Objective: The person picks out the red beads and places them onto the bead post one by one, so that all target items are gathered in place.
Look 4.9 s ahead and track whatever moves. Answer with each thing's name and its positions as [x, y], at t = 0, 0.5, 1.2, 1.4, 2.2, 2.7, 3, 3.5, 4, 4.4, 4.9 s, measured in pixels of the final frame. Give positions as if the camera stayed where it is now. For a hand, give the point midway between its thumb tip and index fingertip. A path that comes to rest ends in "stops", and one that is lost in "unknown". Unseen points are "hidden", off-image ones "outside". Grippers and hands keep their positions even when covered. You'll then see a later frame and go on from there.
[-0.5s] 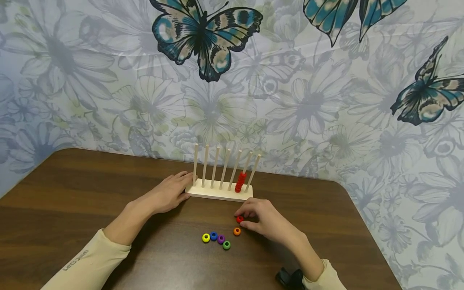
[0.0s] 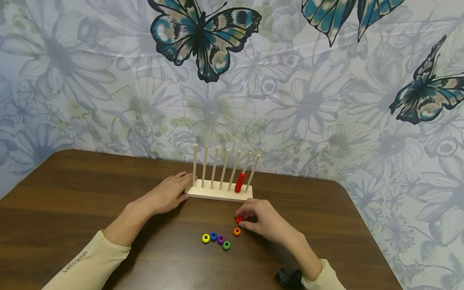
red bead: [239, 219] [241, 216] [265, 175] [270, 158] [251, 150] [251, 152] [249, 155] [243, 171] stops
right hand: [231, 221] [233, 216] [256, 178] [260, 161] [243, 150] [244, 153] [242, 154] [247, 154] [252, 160] [260, 180] [240, 208]

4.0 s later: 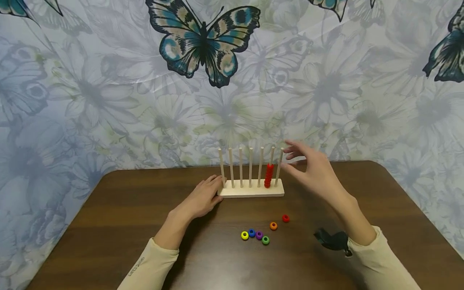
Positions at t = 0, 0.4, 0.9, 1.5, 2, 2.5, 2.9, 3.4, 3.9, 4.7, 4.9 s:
red bead: [286, 218] [286, 218] [286, 218] [286, 218] [284, 212] [285, 203] [290, 189] [292, 147] [278, 140] [273, 149] [272, 149]
right hand: [277, 154] [288, 172] [273, 203] [273, 215] [274, 212] [277, 206] [281, 191] [284, 150] [271, 142] [263, 151] [262, 149]

